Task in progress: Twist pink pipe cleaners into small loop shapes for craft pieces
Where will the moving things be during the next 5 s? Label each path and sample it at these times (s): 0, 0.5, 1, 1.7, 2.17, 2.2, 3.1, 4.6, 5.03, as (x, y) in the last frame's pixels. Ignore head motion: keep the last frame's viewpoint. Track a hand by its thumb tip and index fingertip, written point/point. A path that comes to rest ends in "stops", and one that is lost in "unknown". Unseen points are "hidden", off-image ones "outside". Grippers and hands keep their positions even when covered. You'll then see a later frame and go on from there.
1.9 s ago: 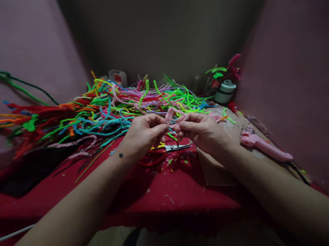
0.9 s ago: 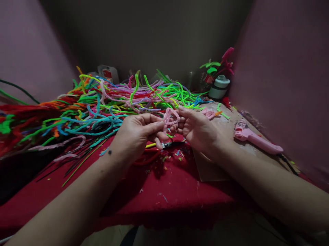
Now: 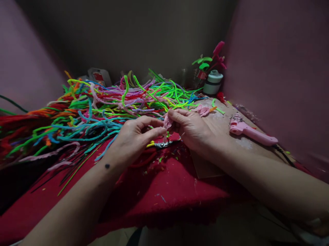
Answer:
pink pipe cleaner loop: (168, 121) (163, 116) (153, 132) (155, 132) (156, 128) (156, 130) (154, 135) (163, 120) (167, 116)
left hand: (167, 131)/(166, 130) (164, 127)/(160, 124) (158, 123)/(157, 131) (160, 131)/(155, 136) (160, 127)/(159, 128) (159, 126)/(158, 128) (156, 128)/(151, 135) (162, 127)/(159, 132) (156, 132)/(155, 136)
right hand: (167, 109)/(171, 121) (158, 121)/(163, 135) (152, 138)/(160, 147) (153, 143)/(162, 149) (155, 137)/(167, 145) (156, 137)/(167, 145) (151, 145)/(161, 154) (156, 128)/(168, 138) (160, 123)/(173, 135)

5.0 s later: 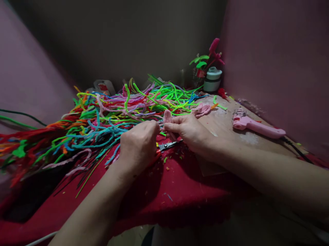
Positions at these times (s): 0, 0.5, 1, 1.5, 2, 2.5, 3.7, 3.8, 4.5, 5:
pink pipe cleaner loop: (167, 118) (171, 112) (173, 110) (166, 118) (164, 123) (161, 128) (160, 134) stops
left hand: (158, 134)/(158, 138) (171, 130)/(172, 128) (182, 143)/(176, 148) (160, 126)/(158, 135) (159, 127)/(158, 132) (162, 134)/(161, 135) (161, 140)/(162, 140) (160, 141)/(163, 139) (161, 140)/(161, 138) (163, 129)/(163, 134)
right hand: (161, 125)/(174, 136) (164, 117)/(167, 123) (168, 115)/(171, 125) (158, 127)/(164, 134) (158, 133)/(165, 138) (161, 138)/(166, 143) (159, 142)/(168, 147) (159, 142)/(169, 149) (160, 147)/(165, 147) (160, 145)/(167, 148)

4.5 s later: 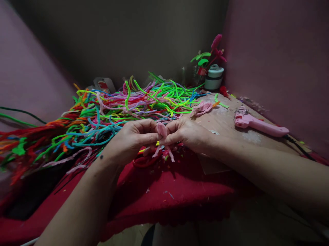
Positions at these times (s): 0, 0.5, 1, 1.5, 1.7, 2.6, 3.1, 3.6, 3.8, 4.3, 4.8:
pink pipe cleaner loop: (162, 132) (162, 132) (160, 129) (161, 126) (166, 117) (173, 112) (172, 116) (168, 120) (166, 121) (167, 122) (167, 123)
left hand: (163, 138)/(162, 136) (164, 126)/(164, 131) (159, 122)/(161, 126) (151, 116)/(153, 119) (159, 124)/(157, 128) (173, 128)/(168, 131) (170, 129)/(167, 127) (162, 124)/(162, 126) (163, 125)/(161, 128) (166, 128)/(161, 134) (166, 130)/(161, 134)
right hand: (161, 144)/(167, 144) (161, 143)/(169, 146) (160, 136)/(170, 145) (160, 133)/(168, 141) (161, 123)/(171, 133) (163, 118)/(169, 123) (164, 124)/(169, 127) (163, 130)/(169, 132) (165, 127)/(165, 127) (166, 130)/(167, 131) (166, 131)/(167, 133)

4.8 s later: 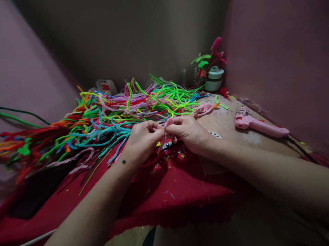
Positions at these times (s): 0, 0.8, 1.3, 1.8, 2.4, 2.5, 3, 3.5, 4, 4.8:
pink pipe cleaner loop: (168, 124) (169, 120) (167, 124) (167, 127) (169, 127) (167, 127) (172, 119) (169, 124) (149, 97) (198, 103)
left hand: (167, 131)/(162, 135) (167, 129)/(163, 135) (166, 130)/(163, 130) (163, 126)/(165, 130) (164, 131)/(164, 134) (159, 126)/(161, 126) (165, 127)/(168, 142) (164, 130)/(158, 144) (152, 107)/(151, 113) (196, 106)/(193, 109)
right hand: (167, 132)/(168, 134) (165, 123)/(166, 129) (166, 128)/(170, 134) (168, 128)/(171, 133) (168, 129)/(173, 129) (168, 127)/(174, 128) (168, 127)/(170, 131) (168, 124)/(168, 128) (156, 136)/(165, 142) (154, 163)/(155, 162)

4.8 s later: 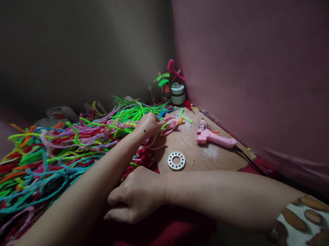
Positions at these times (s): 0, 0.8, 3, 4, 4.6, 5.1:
long pink pipe cleaner: hidden hidden (84, 150) (80, 147) (53, 116) (80, 123)
red and yellow handled scissors: (125, 185) (125, 185) (125, 185) (121, 186) (105, 173) (108, 154)
left hand: (162, 127)/(160, 130) (158, 120)/(158, 123) (35, 165)/(37, 169) (108, 196)/(108, 195) (97, 181)/(90, 188) (94, 171)/(94, 171)
right hand: (105, 221)/(112, 213) (106, 219)/(120, 211) (133, 138)/(141, 141) (114, 160)/(118, 162) (127, 137)/(127, 139) (124, 139)/(129, 145)

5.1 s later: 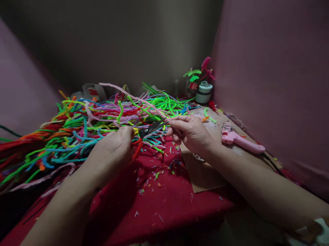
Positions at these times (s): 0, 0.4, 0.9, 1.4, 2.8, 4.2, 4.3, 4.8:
long pink pipe cleaner: (138, 98) (150, 109) (148, 108) (137, 102) (134, 108) stops
red and yellow handled scissors: (142, 133) (143, 133) (144, 137) (142, 134) (145, 139) stops
left hand: (131, 144)/(131, 143) (128, 141)/(132, 143) (130, 145)/(131, 150) (128, 142)/(131, 145) (131, 149)/(135, 149) (125, 146)/(131, 143) (126, 146)/(131, 143) (128, 147)/(131, 146)
right hand: (169, 121)/(169, 127) (168, 124)/(167, 129) (168, 125)/(168, 130) (168, 124)/(167, 126) (169, 128)/(168, 131) stops

